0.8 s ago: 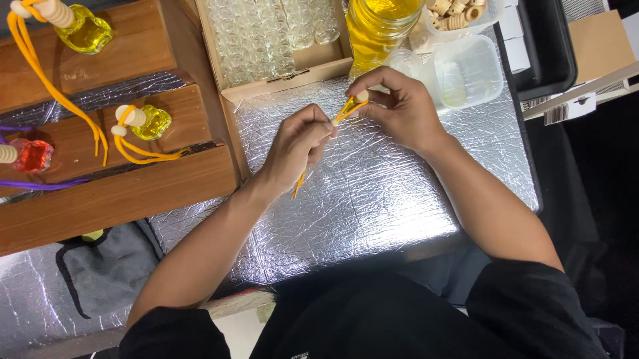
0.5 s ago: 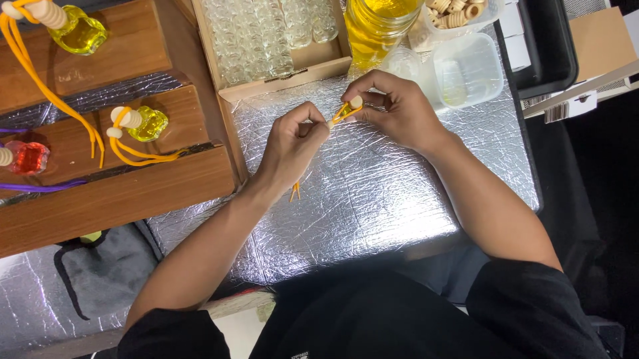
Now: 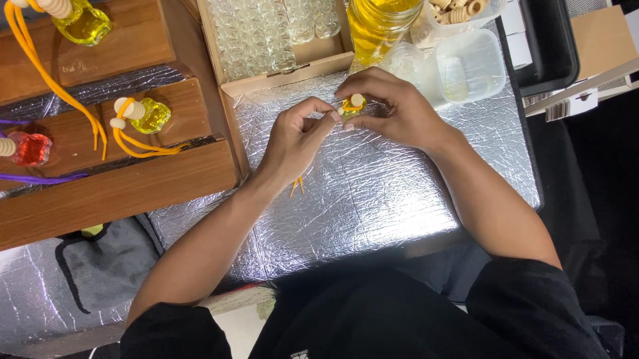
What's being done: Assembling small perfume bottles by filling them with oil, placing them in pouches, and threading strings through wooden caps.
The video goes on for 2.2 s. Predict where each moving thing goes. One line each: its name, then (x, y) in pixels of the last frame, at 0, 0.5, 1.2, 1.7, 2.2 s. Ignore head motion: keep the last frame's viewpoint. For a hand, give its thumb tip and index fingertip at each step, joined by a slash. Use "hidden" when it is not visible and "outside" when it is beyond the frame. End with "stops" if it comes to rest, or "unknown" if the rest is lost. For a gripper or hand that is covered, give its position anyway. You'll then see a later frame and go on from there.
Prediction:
left hand: (338, 119)/(339, 125) (336, 119)/(339, 123) (334, 120)/(338, 126) (333, 121)/(336, 128) (330, 111)/(330, 108)
right hand: (345, 131)/(336, 96) (343, 118)/(337, 105) (344, 112)/(342, 103) (345, 117)/(341, 104) (353, 120)/(349, 99)

